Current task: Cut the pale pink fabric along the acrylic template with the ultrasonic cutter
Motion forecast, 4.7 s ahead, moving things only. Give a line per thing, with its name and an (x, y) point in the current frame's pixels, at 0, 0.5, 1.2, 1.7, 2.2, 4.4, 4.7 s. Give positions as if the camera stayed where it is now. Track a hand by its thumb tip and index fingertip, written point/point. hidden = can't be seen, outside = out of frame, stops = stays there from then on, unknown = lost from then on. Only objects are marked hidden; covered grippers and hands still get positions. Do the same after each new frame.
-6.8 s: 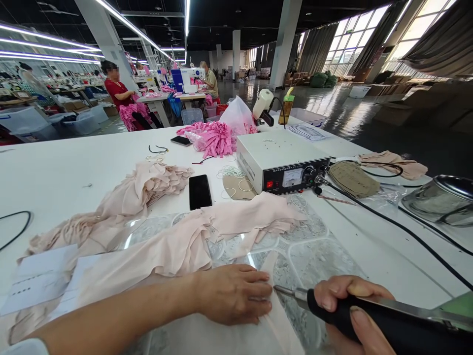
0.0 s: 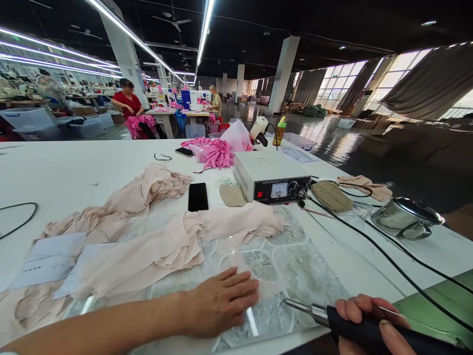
black handheld ultrasonic cutter: (376, 331) (374, 316) (373, 311) (365, 305) (359, 298) (350, 298) (344, 296)
pale pink fabric piece: (214, 308) (213, 314) (215, 313) (215, 313) (211, 313) (204, 316) (203, 317)
left hand: (245, 320)/(259, 298) (255, 310)/(268, 298) stops

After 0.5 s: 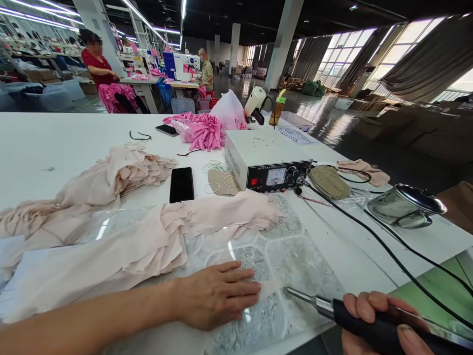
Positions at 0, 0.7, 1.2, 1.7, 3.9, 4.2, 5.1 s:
black handheld ultrasonic cutter: (381, 328) (381, 323) (374, 320) (369, 314) (359, 314) (354, 315) (360, 320)
pale pink fabric piece: (194, 329) (196, 329) (195, 330) (191, 330) (183, 333) stops
right hand: (395, 324)/(389, 309) (395, 320)/(386, 306) (383, 313)/(380, 301) (373, 304)/(380, 307) (367, 308)/(371, 305) (361, 308)/(361, 301) (363, 311)/(362, 307)

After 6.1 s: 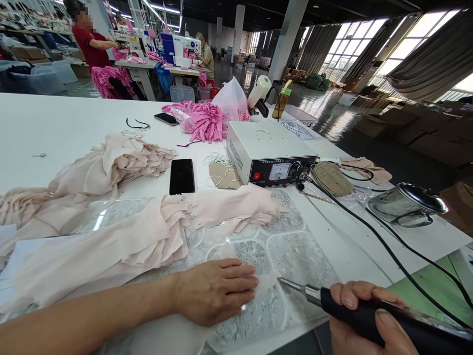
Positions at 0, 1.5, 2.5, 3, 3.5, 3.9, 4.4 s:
black handheld ultrasonic cutter: (375, 319) (397, 330) (400, 339) (399, 339) (405, 344) (413, 352) (404, 346)
pale pink fabric piece: (185, 326) (186, 329) (194, 326) (193, 328) stops
left hand: (244, 314)/(254, 298) (252, 311)/(265, 295) (261, 316)/(272, 296) stops
right hand: (377, 311)/(380, 303) (380, 309)/(386, 304) (391, 321)/(380, 309) (387, 319)/(374, 309) (386, 320)/(379, 318) (394, 325)/(382, 316) (378, 322)/(373, 317)

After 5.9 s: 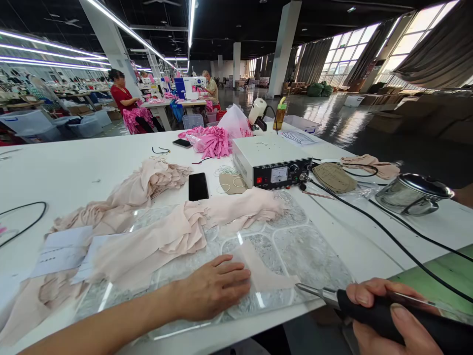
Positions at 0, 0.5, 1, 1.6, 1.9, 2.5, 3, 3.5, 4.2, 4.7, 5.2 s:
black handheld ultrasonic cutter: (392, 317) (400, 308) (416, 318) (432, 319) (426, 308) (415, 301) (413, 297) (403, 297) (387, 290) (371, 294) (364, 291)
pale pink fabric piece: (248, 271) (220, 288) (222, 278) (241, 273) (241, 270) (243, 270) (245, 267) (241, 270) (235, 271) (235, 274) (234, 279)
left hand: (240, 301)/(249, 292) (260, 289)/(273, 285) (273, 293)/(282, 298) (271, 283)/(276, 277) (268, 284)/(265, 275) (271, 279)/(269, 272) (272, 278)/(282, 276) (268, 283)/(270, 277) (270, 285)/(265, 274) (269, 287)/(267, 275) (261, 281)/(265, 279)
right hand: (393, 300)/(394, 297) (376, 286)/(385, 284) (406, 307)/(422, 301) (390, 289)/(392, 282) (384, 280)/(388, 273) (382, 277)/(386, 270) (381, 274)/(385, 268) (381, 278)/(398, 278) (384, 281)/(390, 274) (373, 284)/(373, 276) (365, 282)/(368, 277)

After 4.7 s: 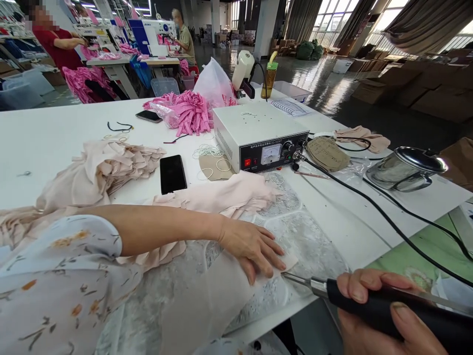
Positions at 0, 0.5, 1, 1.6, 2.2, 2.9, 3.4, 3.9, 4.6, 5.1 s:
black handheld ultrasonic cutter: (388, 312) (381, 311) (375, 313) (368, 317) (359, 322) (378, 332) (370, 339) (361, 332) (367, 332) (406, 314)
pale pink fabric piece: (220, 288) (220, 288) (220, 289) (219, 291) (217, 292) (215, 295) (216, 296) (214, 296) (215, 295) (211, 319)
left hand: (262, 301)/(259, 283) (251, 285)/(256, 283) (251, 285)/(257, 283) (252, 285)/(259, 288) (252, 285)/(261, 288) (259, 299)/(260, 288) (252, 287)/(259, 290) (254, 291)/(260, 289) (252, 287)/(260, 287) (252, 304)/(254, 285)
right hand: (392, 301)/(388, 287) (383, 300)/(384, 290) (381, 304)/(378, 291) (374, 306)/(369, 294) (372, 315)/(364, 301) (399, 331)/(388, 312) (363, 321)/(357, 309) (357, 314)/(353, 306) (370, 319)/(366, 307) (371, 290)/(370, 282)

